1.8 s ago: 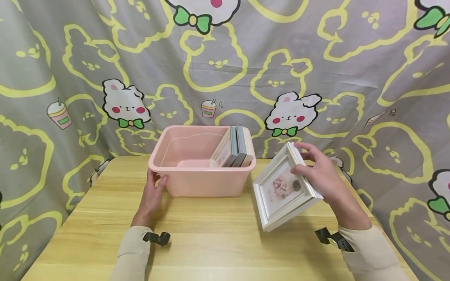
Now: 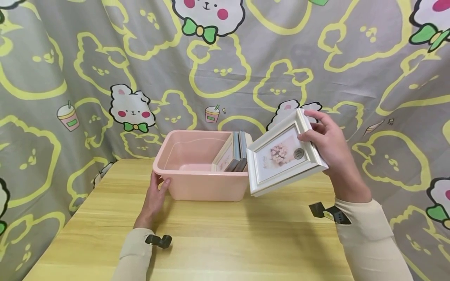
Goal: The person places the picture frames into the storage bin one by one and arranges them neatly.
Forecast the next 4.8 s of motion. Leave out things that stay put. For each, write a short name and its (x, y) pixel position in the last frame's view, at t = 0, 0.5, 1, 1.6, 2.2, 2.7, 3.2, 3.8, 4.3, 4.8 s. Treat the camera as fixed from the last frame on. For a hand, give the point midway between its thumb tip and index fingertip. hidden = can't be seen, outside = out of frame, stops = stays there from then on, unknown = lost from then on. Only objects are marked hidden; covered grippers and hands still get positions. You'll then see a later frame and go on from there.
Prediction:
white picture frame with floral print: (284, 154) (275, 147) (270, 143) (259, 140) (250, 138) (242, 137) (243, 137) (241, 137) (237, 138) (233, 141)
right hand: (303, 122) (296, 118) (291, 114) (280, 113) (273, 112) (264, 111) (263, 112) (259, 112) (254, 114) (247, 116)

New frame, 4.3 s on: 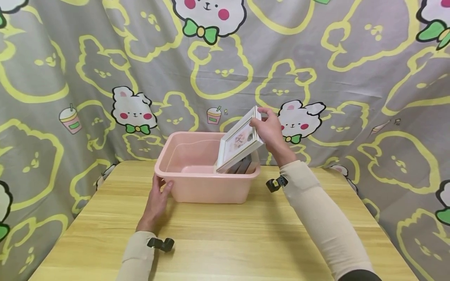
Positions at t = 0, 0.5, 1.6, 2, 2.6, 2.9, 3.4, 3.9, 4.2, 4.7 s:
white picture frame with floral print: (239, 140) (234, 142) (229, 147) (227, 151) (224, 153) (223, 156) (221, 158) (220, 159) (220, 160) hidden
right hand: (256, 115) (248, 117) (240, 125) (237, 127) (233, 130) (232, 132) (231, 135) (229, 138) (228, 139) unknown

